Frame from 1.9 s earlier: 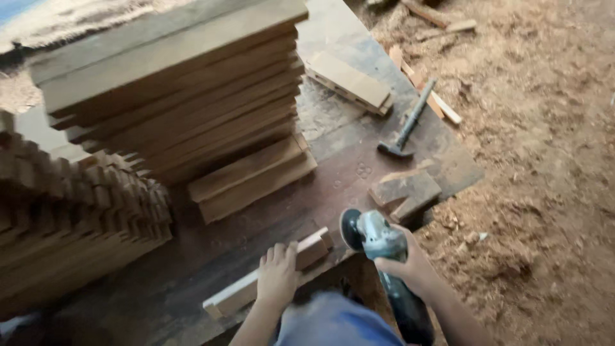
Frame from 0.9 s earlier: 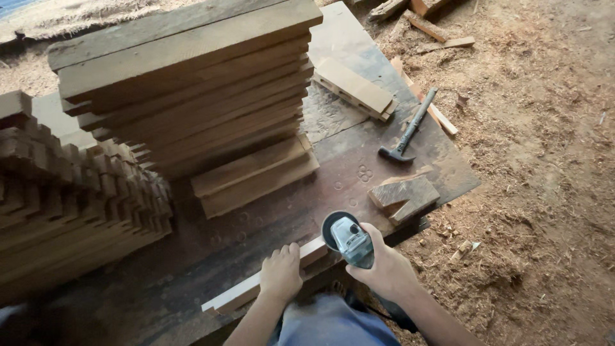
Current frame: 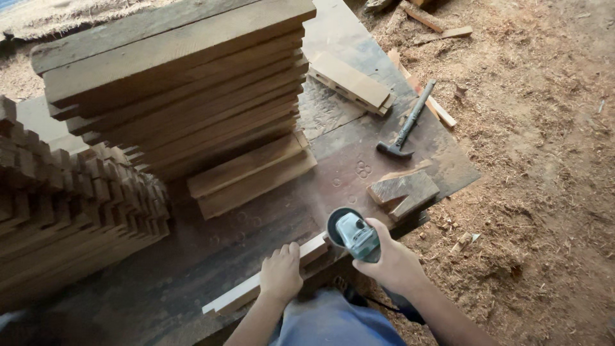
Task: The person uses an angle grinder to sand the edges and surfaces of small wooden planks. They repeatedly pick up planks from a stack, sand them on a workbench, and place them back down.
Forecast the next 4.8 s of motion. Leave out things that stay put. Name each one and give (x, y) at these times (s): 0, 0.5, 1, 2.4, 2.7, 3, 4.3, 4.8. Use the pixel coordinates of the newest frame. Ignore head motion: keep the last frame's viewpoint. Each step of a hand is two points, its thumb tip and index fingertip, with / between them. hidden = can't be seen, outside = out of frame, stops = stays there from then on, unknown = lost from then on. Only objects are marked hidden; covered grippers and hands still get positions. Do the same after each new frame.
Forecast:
teal angle grinder: (366, 248) (361, 249) (376, 254) (369, 249) (364, 251) (399, 249) (382, 262) (376, 268)
short wooden plank with tenons at both ends: (267, 278) (267, 278) (265, 278) (266, 279) (266, 276) (280, 233) (263, 268) (260, 268)
left hand: (293, 269)/(293, 256) (293, 268)/(293, 255) (293, 266)/(296, 242) (295, 267)/(298, 241) (294, 268)/(299, 241) (276, 251)/(271, 240) (295, 261)/(291, 242) (285, 269)/(286, 240)
right hand: (356, 265)/(370, 218) (351, 266)/(363, 219) (365, 270)/(380, 222) (360, 270)/(371, 222) (357, 271)/(367, 224) (385, 263)/(402, 223) (368, 279)/(385, 236) (378, 255)/(359, 263)

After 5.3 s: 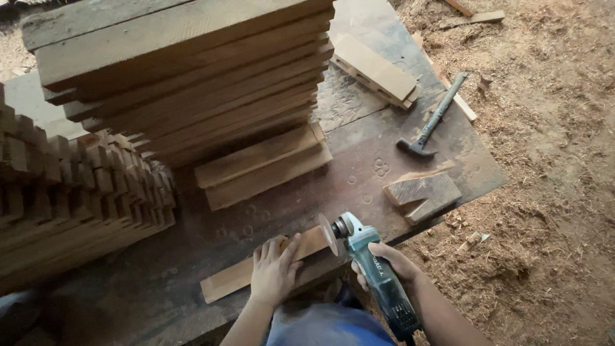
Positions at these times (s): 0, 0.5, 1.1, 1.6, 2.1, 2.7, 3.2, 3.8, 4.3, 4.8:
teal angle grinder: (373, 263) (370, 259) (416, 284) (370, 269) (361, 269) (363, 270) (364, 265) (382, 260) (362, 261) (359, 261)
short wooden plank with tenons at both ends: (266, 264) (268, 263) (265, 273) (265, 281) (265, 281) (265, 281) (265, 279) (266, 277) (260, 267) (261, 266)
left hand: (300, 263)/(298, 234) (300, 263)/(299, 235) (294, 262)/(292, 243) (291, 267)/(295, 241) (291, 269)/(295, 241) (290, 270)/(296, 241) (290, 269)/(296, 241) (291, 266)/(294, 241) (286, 260)/(286, 247) (290, 264)/(286, 246)
right hand: (373, 245)/(356, 255) (370, 242)/(354, 254) (411, 290)/(406, 264) (357, 290)/(381, 237) (350, 291)/(369, 237) (354, 290)/(370, 238) (354, 286)/(373, 235) (370, 280)/(390, 231) (351, 283)/(372, 228) (349, 282)/(369, 228)

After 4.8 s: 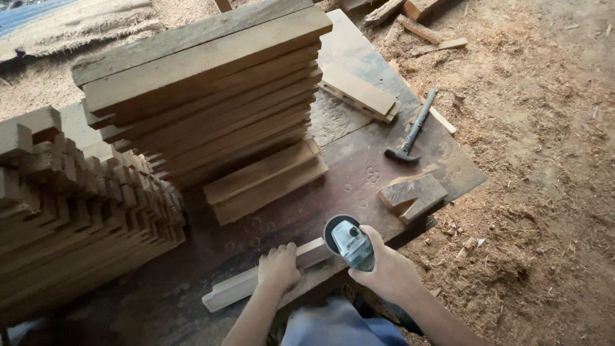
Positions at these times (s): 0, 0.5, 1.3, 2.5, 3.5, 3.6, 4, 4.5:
teal angle grinder: (359, 254) (359, 253) (372, 251) hidden (532, 272) (525, 266) (434, 228) (379, 234)
short wooden plank with tenons at both ends: (268, 275) (268, 275) (268, 275) outside hidden hidden hidden hidden
short wooden plank with a knot: (260, 172) (260, 172) (260, 172) (260, 172) (311, 184) (329, 212) (329, 251) (312, 256)
left hand: (296, 270)/(291, 254) (294, 269)/(292, 254) (297, 270)/(292, 254) outside (275, 210)/(266, 194) (292, 247)/(281, 226) (272, 272)/(254, 282) (238, 269)/(272, 261)
right hand: (352, 273)/(364, 224) (352, 271)/(364, 224) (361, 269)/(377, 225) (305, 229)/(325, 199) (536, 261)/(545, 249) (527, 259)/(535, 244) (420, 237)/(435, 197) (369, 251)/(381, 210)

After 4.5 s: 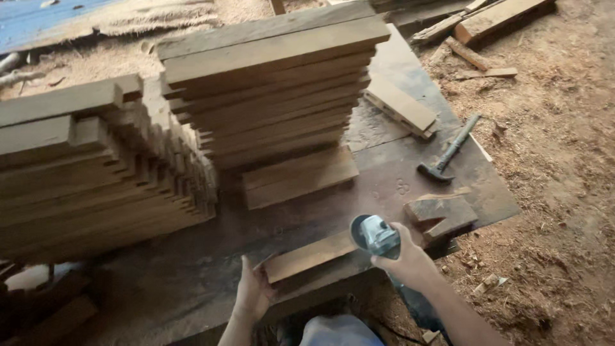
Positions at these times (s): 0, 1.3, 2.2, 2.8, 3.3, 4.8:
teal angle grinder: (386, 246) (302, 277) (363, 261) (343, 265) (340, 266) (393, 245)
short wooden plank with a knot: (315, 255) (315, 246) (323, 250) (330, 248) (322, 247) (330, 244)
left hand: (243, 256)/(277, 255) (241, 260)/(282, 254) (244, 262)/(286, 263) (255, 256)/(292, 256) (251, 261)/(284, 261) (274, 264)/(275, 262)
right hand: (374, 261)/(393, 222) (295, 300)/(310, 250) (355, 282)/(379, 246) (331, 283)/(357, 252) (330, 289)/(352, 251) (379, 262)/(407, 240)

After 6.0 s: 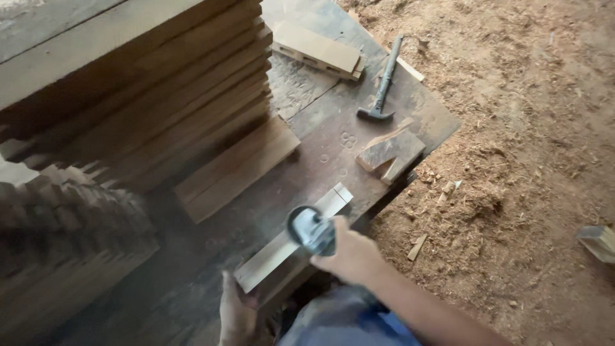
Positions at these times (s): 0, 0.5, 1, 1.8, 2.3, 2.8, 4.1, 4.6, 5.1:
teal angle grinder: (321, 237) (311, 244) (338, 222) (352, 231) (314, 219) (265, 213) (431, 243) (442, 243) (440, 239)
short wooden plank with a knot: (293, 238) (292, 239) (292, 243) (296, 246) (303, 226) (247, 226) (322, 223) (337, 208) (342, 209)
left hand: (223, 275)/(245, 262) (244, 276)/(250, 266) (246, 279)/(251, 270) (251, 275)/(254, 275) (210, 266)/(223, 260) (169, 282)/(195, 270) (314, 276)/(313, 262) (326, 247)/(327, 239) (336, 245)/(336, 239)
right hand: (314, 261)/(335, 225) (306, 268)/(325, 229) (333, 245)/(353, 210) (345, 253)/(365, 221) (296, 229)/(313, 194) (255, 225)/(271, 186) (416, 251)/(434, 234) (428, 249)/(446, 234) (427, 249)/(448, 233)

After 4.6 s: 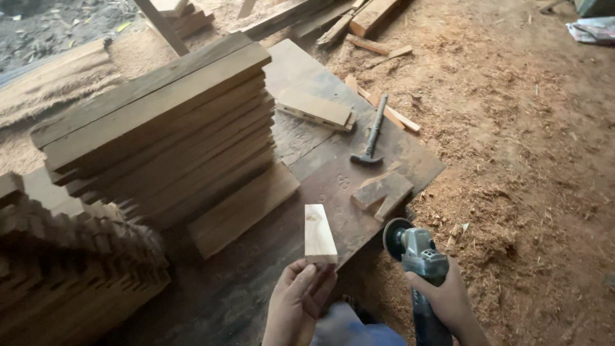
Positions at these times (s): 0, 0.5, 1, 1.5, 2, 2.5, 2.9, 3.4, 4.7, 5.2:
teal angle grinder: (425, 269) (424, 266) (419, 273) (387, 273) (358, 264) (378, 265) (389, 264) (356, 248) (305, 277) (350, 250)
short wooden plank with a knot: (319, 234) (322, 232) (296, 277) (289, 276) (281, 265) (287, 270) (291, 273) (296, 267) (307, 258) (303, 267)
left hand: (308, 268)/(311, 262) (316, 265)/(318, 261) (274, 309)/(271, 313) (231, 312)/(246, 316) (239, 312)/(235, 309) (245, 318)/(233, 311) (246, 314)/(238, 312) (257, 307)/(249, 284) (263, 305)/(264, 277) (261, 306)/(262, 281)
right hand: (411, 275)/(429, 261) (411, 276)/(433, 261) (406, 287)/(425, 268) (374, 286)/(394, 259) (345, 282)/(363, 244) (363, 280)/(381, 252) (376, 279)/(395, 252) (346, 269)/(363, 226) (299, 303)/(313, 254) (339, 270)/(360, 233)

